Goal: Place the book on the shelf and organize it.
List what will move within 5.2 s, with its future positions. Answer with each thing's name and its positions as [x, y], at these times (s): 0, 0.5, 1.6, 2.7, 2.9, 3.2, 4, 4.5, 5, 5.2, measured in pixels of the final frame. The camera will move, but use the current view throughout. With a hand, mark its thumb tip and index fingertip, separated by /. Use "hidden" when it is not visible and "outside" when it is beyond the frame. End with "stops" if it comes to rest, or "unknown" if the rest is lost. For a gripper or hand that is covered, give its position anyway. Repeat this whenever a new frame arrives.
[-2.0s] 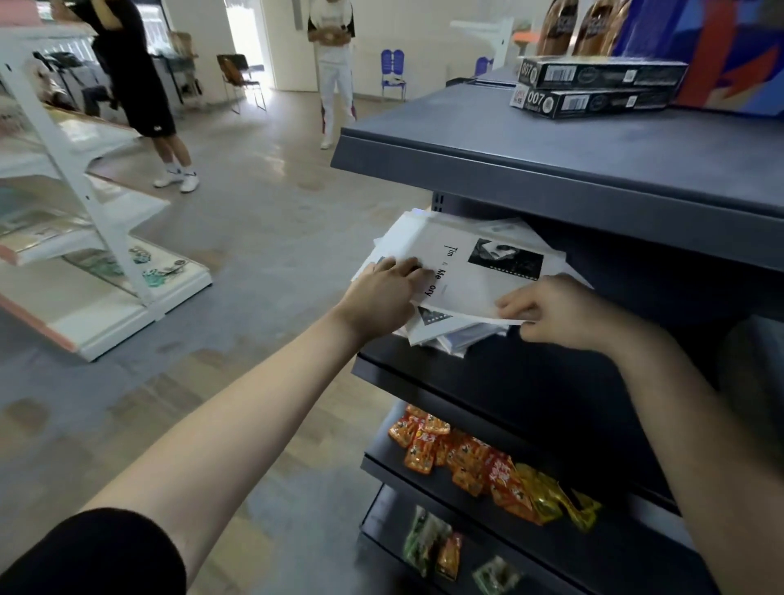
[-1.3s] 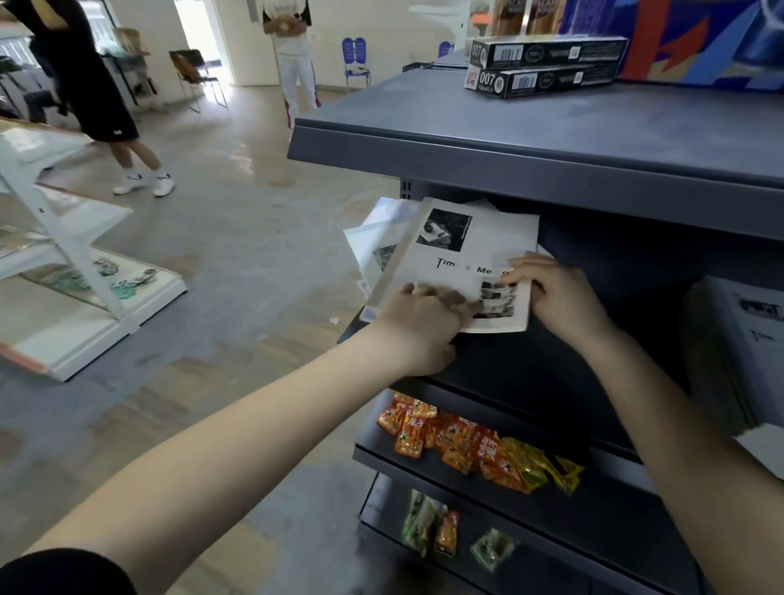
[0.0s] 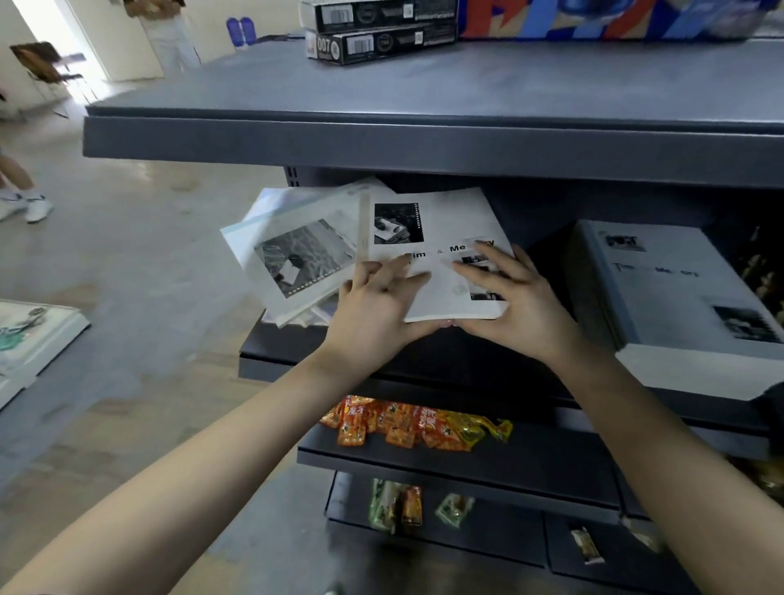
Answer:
white Time Memory book with two small photos: [439, 255] [633, 301] [641, 281] [669, 277] stops
Time Memory book with one large landscape photo: [306, 252] [306, 252] [306, 252] [306, 252] [306, 252] [306, 252] [383, 245] [412, 246] [413, 241] [429, 244]
left hand: [448, 321]/[424, 280] [674, 378]/[644, 320] [692, 350]/[667, 300] [602, 298]/[573, 266] [507, 268]/[494, 233] [392, 253]/[383, 217] [255, 240]/[266, 231] [312, 283]/[327, 245] [327, 287]/[341, 249] [355, 292]/[363, 260]
right hand: [460, 319]/[462, 270] [686, 369]/[690, 313] [720, 351]/[717, 314] [609, 292]/[601, 269] [516, 272]/[513, 245] [399, 263]/[386, 218] [255, 314]/[244, 285] [352, 305]/[332, 279] [359, 293]/[379, 255] [381, 293]/[408, 262]

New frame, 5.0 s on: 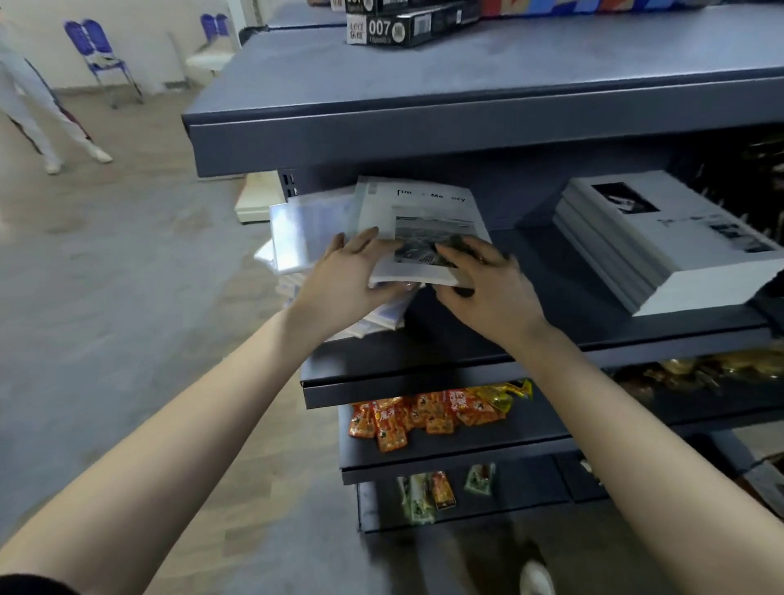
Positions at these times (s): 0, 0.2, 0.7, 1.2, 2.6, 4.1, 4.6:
Time Memory book with one large landscape photo: [419, 231] [441, 229] [586, 218] [687, 230] [688, 214] [700, 214] [718, 214]
left hand: [411, 286]/[396, 246] [435, 286]/[430, 252] [598, 266]/[590, 243] [743, 286]/[716, 270] [720, 266]/[683, 226] [725, 266]/[689, 245] [728, 270]/[689, 231]
right hand: [439, 285]/[441, 245] [468, 279]/[473, 245] [629, 261]/[632, 233] [747, 297]/[731, 266] [734, 261]/[707, 234] [735, 233]/[708, 228] [731, 235]/[707, 235]

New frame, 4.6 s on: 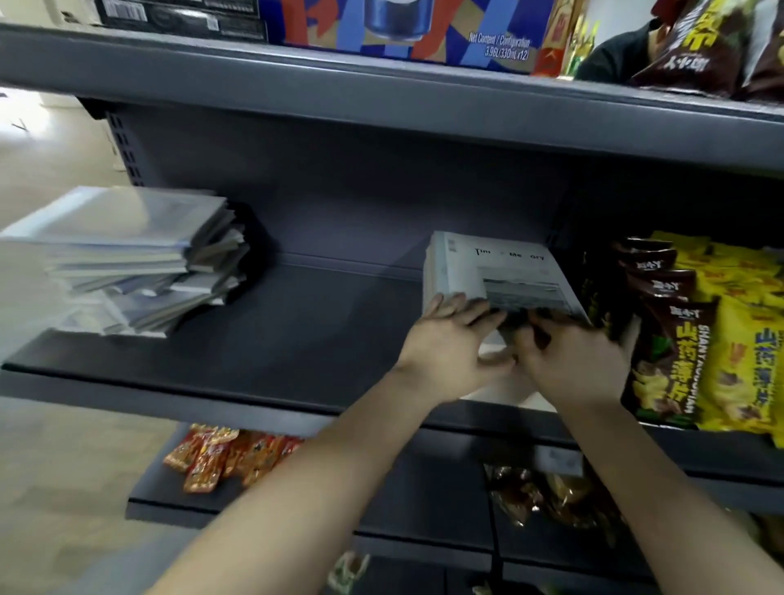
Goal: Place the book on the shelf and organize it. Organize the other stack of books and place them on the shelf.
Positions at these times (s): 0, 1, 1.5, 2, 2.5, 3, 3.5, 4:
Time Memory book with one large landscape photo: [511, 288] [478, 279] [461, 273] stops
small pale blue notebook with frosted cover: [120, 217] [120, 217] [146, 220] [129, 215] [128, 226] [68, 226] [167, 232] [298, 334]
left hand: [512, 359]/[497, 306] [33, 264]/[50, 187] unknown
right hand: [525, 318]/[521, 317] [57, 215]/[79, 168] [92, 242]/[116, 215] [143, 251]/[130, 226] [54, 275]/[51, 253] [77, 284]/[57, 252] [187, 289]/[174, 264] [300, 408]/[291, 391]

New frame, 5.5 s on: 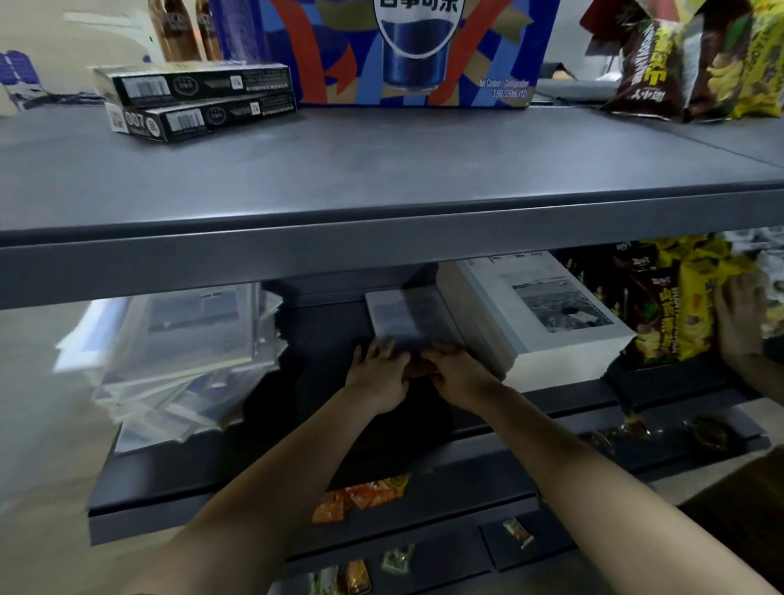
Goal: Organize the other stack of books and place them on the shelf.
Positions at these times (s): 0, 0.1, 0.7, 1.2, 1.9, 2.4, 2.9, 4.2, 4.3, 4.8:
small blue notebook with seaside picture and lettering: [190, 325] [190, 325] [190, 325] [177, 322] [175, 332] [164, 339] [168, 358] [168, 377] [183, 372] [354, 343]
left hand: [404, 376]/[406, 352] [397, 375]/[394, 347] [257, 343]/[250, 296] [154, 384]/[146, 340] [95, 396]/[141, 371] [146, 399]/[138, 388] [69, 393]/[104, 355] [190, 458]/[174, 387] [195, 443]/[188, 382] [355, 412]/[356, 376]
right hand: [432, 370]/[419, 352] [417, 362]/[405, 346] [253, 336]/[254, 306] [218, 362]/[200, 330] [251, 402]/[216, 369] [161, 404]/[172, 385] [230, 382]/[209, 363] [222, 433]/[211, 403] [243, 420]/[226, 396] [386, 402]/[380, 374]

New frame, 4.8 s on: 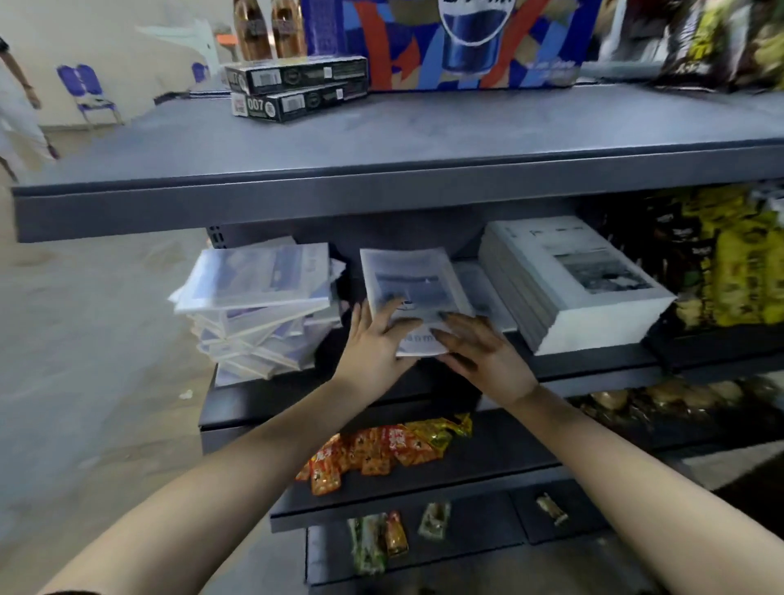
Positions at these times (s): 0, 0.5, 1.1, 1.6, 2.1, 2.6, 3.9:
small blue notebook with seaside picture and lettering: [414, 298] [447, 319] [453, 302] [454, 296] [473, 292] stops
small notebook with blue cloud cover: [257, 277] [257, 277] [257, 277] [257, 277] [257, 277] [263, 275] [273, 302]
left hand: [415, 356]/[414, 329] [457, 366]/[464, 336] [460, 339]/[471, 311] [465, 332]/[471, 304] [402, 296]/[403, 268] [290, 305]/[271, 281] [218, 347]/[237, 301]
right hand: [442, 348]/[436, 325] [484, 365]/[469, 350] [490, 336]/[477, 321] [494, 331]/[477, 315] [414, 305]/[410, 288] [301, 307]/[299, 283] [299, 347]/[284, 320]

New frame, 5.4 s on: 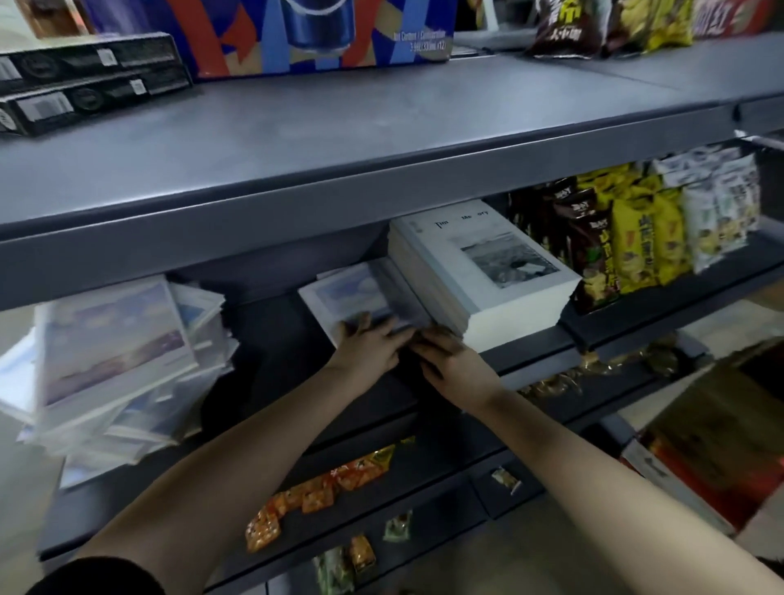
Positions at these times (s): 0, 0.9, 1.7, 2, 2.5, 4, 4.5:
small notebook with purple sunset cover: [113, 346] [113, 346] [100, 350] [95, 362] [93, 392] [203, 340] [367, 319]
left hand: [393, 352]/[411, 325] [377, 351]/[388, 312] [114, 413]/[89, 364] [115, 414]/[115, 367] [44, 461]/[97, 414] [214, 410]/[231, 365] [370, 374]/[385, 348]
right hand: [422, 359]/[413, 344] [401, 341]/[395, 325] [197, 380]/[158, 345] [189, 413]/[169, 395] [170, 417]/[154, 411] [256, 391]/[246, 352] [404, 373]/[403, 347]

